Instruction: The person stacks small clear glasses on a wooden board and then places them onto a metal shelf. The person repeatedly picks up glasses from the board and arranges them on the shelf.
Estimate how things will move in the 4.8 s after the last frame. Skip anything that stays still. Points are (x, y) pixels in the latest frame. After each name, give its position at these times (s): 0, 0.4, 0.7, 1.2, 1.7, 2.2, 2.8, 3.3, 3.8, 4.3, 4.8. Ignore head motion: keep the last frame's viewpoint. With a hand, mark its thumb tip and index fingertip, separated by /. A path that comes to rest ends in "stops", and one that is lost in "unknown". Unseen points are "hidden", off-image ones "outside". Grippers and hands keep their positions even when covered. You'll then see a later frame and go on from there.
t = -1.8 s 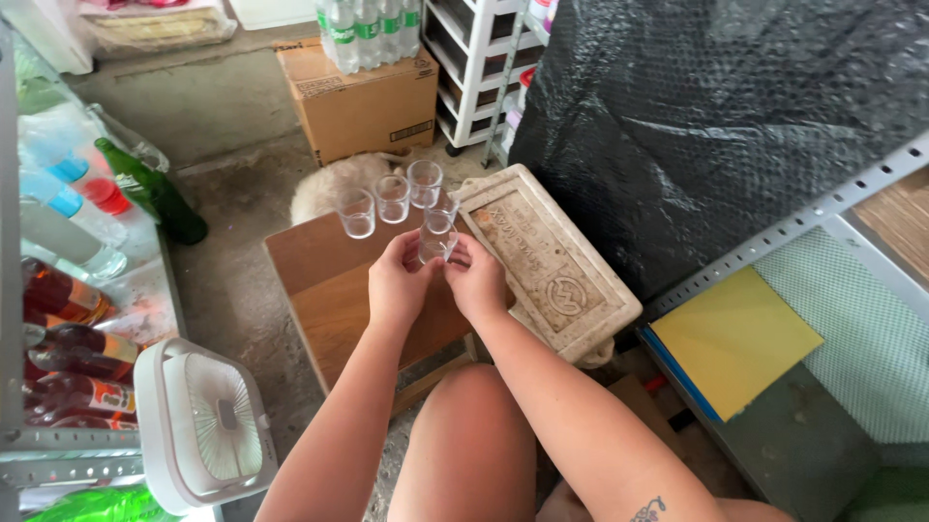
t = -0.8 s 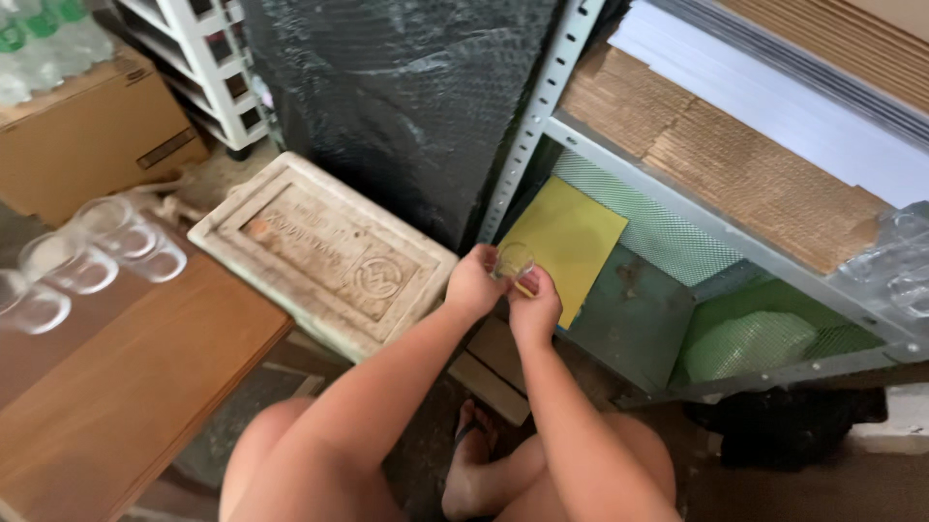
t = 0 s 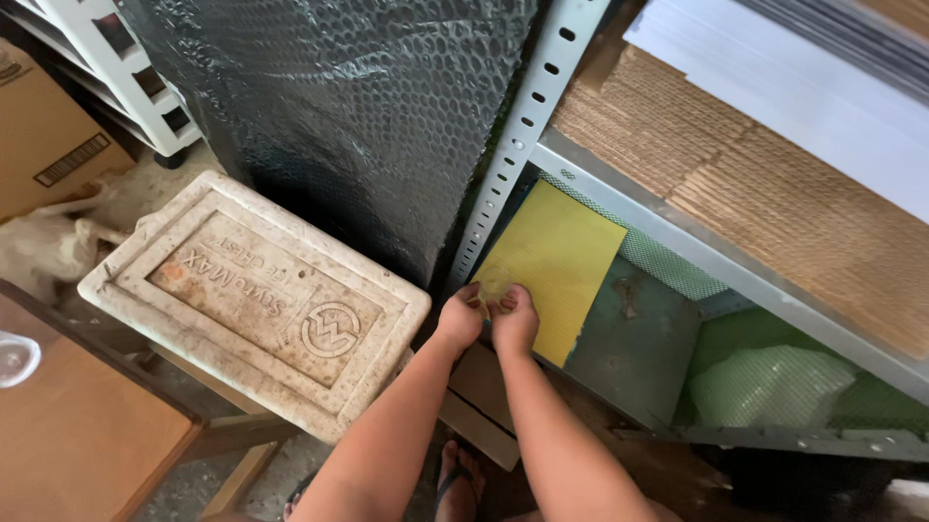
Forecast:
small clear shot glass: (12, 360) (12, 360) (12, 360) (12, 360) (12, 360) (12, 360) outside outside (152, 326) (397, 308) (473, 297)
left hand: (486, 307)/(479, 283) (496, 307)/(483, 281) (493, 321)/(480, 303) (467, 338)/(474, 323) (279, 388)/(288, 343) outside outside outside (124, 379)/(91, 339) (390, 340)/(371, 305) (472, 318)/(459, 297)
right hand: (489, 303)/(511, 287) (492, 299)/(510, 285) (496, 315)/(516, 304) (469, 326)/(466, 317) (288, 348)/(280, 337) (52, 397)/(46, 386) outside/(21, 315) outside/(17, 328) (157, 357)/(185, 307) (387, 335)/(418, 304) (463, 315)/(484, 297)

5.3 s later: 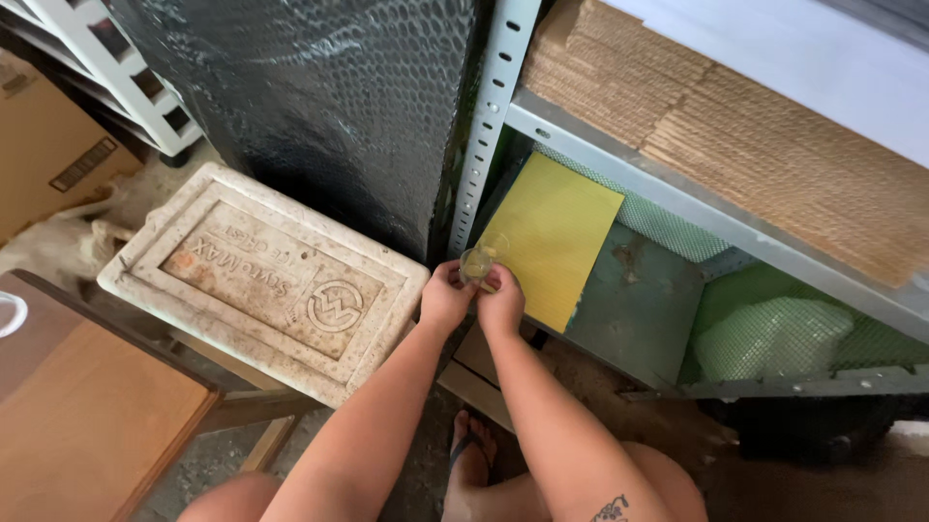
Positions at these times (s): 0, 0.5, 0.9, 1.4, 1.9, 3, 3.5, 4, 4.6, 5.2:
small clear shot glass: (476, 267) (480, 264) (492, 265) stops
small clear shot glass: outside outside outside outside outside outside outside outside (2, 398) (449, 284)
left hand: (481, 282)/(464, 265) (483, 280)/(463, 269) (493, 279)/(477, 266) (500, 277)/(479, 266) (469, 290)/(463, 280) outside outside outside (18, 446)/outside (438, 307)/(440, 268)
right hand: (475, 287)/(490, 265) (479, 285)/(494, 264) (494, 281)/(508, 263) (500, 283)/(520, 273) (473, 289)/(475, 277) outside outside outside (64, 401)/(74, 334) (441, 300)/(472, 267)

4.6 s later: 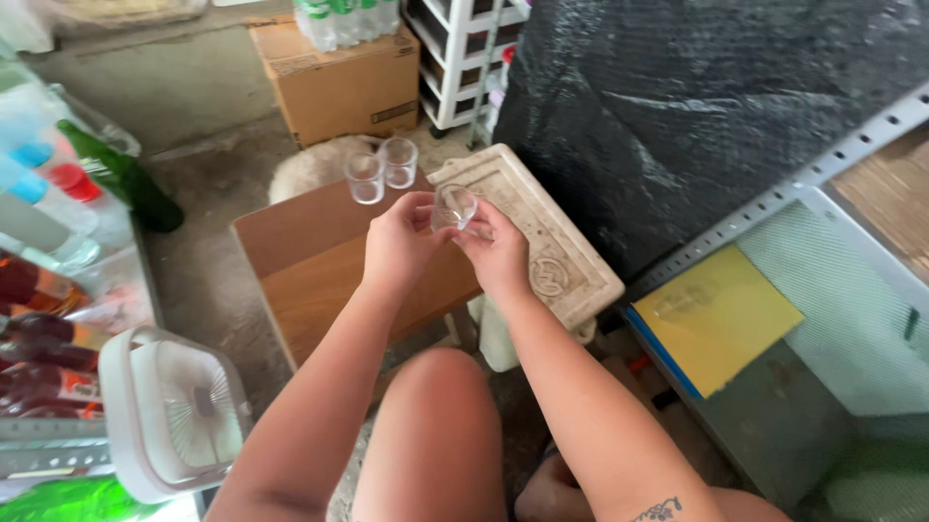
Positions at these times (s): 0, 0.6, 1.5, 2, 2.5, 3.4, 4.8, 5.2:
small clear shot glass: (453, 210) (656, 287) (692, 328) (697, 326) (692, 319) (696, 312) stops
left hand: (453, 236)/(436, 202) (645, 299)/(659, 273) (664, 348)/(675, 320) (671, 360)/(677, 320) (667, 362)/(675, 319) (631, 322)/(644, 298) (349, 191)/(320, 152) (350, 206)/(334, 173)
right hand: (448, 231)/(471, 199) (639, 299)/(675, 287) (677, 332)/(709, 330) (682, 327)/(709, 327) (678, 334)/(717, 331) (653, 291)/(658, 282) (354, 206)/(376, 174) (348, 208)/(369, 185)

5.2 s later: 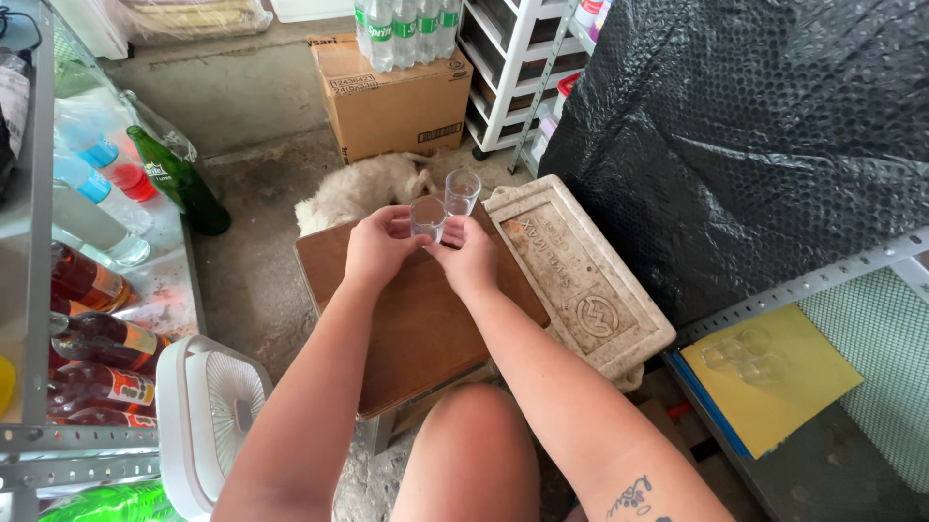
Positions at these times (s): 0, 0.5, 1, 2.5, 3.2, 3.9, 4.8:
small clear shot glass: (427, 219) (480, 237) (662, 281) (741, 374) (738, 373) hidden (729, 366)
left hand: (430, 242)/(415, 208) (479, 261)/(468, 227) (651, 303)/(652, 266) (723, 392)/(717, 362) (718, 392)/(714, 366) (708, 364)/(716, 350) (418, 187)/(417, 176)
right hand: (425, 243)/(445, 220) (471, 258)/(494, 229) (637, 299)/(672, 280) (715, 380)/(745, 381) (708, 382)/(741, 384) (732, 366)/(755, 360) (549, 213)/(541, 216)

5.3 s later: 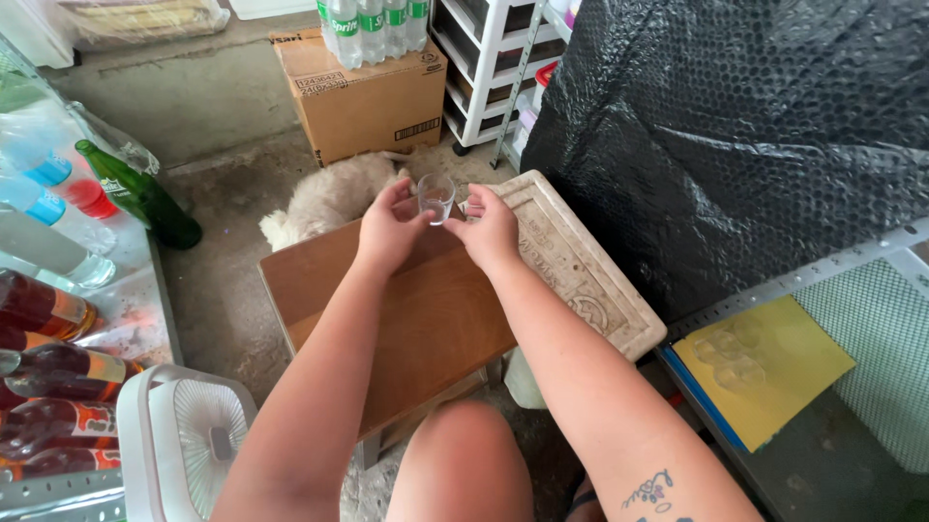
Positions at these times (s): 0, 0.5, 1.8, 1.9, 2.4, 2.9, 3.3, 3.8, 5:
small clear shot glass: (436, 199) (451, 208) (749, 365) (756, 378) (749, 393) (751, 385) (754, 380) stops
left hand: (435, 216)/(409, 183) (457, 228)/(439, 192) (746, 382)/(744, 344) (752, 395)/(748, 363) (740, 404)/(731, 380) (741, 404)/(724, 380) (751, 401)/(731, 376) (743, 404)/(723, 386) (646, 419)/(642, 395)
right hand: (444, 224)/(472, 187) (449, 226)/(466, 196) (731, 377)/(763, 373) (735, 388)/(766, 387) (730, 400)/(763, 400) (730, 385)/(758, 393) (736, 383)/(761, 387) (714, 393)/(731, 390) (749, 473)/(754, 447)

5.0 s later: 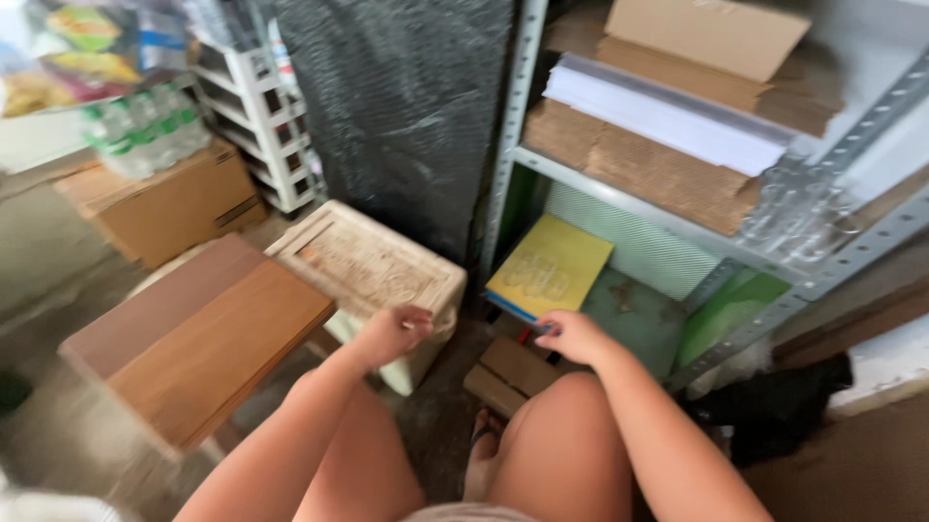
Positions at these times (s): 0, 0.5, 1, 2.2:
left hand: (429, 330)/(430, 318) (400, 330)/(398, 317) (405, 335)/(401, 326) (401, 336)/(397, 329)
right hand: (536, 341)/(537, 324) (508, 354)/(509, 339) (509, 351)/(512, 339) (510, 359)/(511, 347)

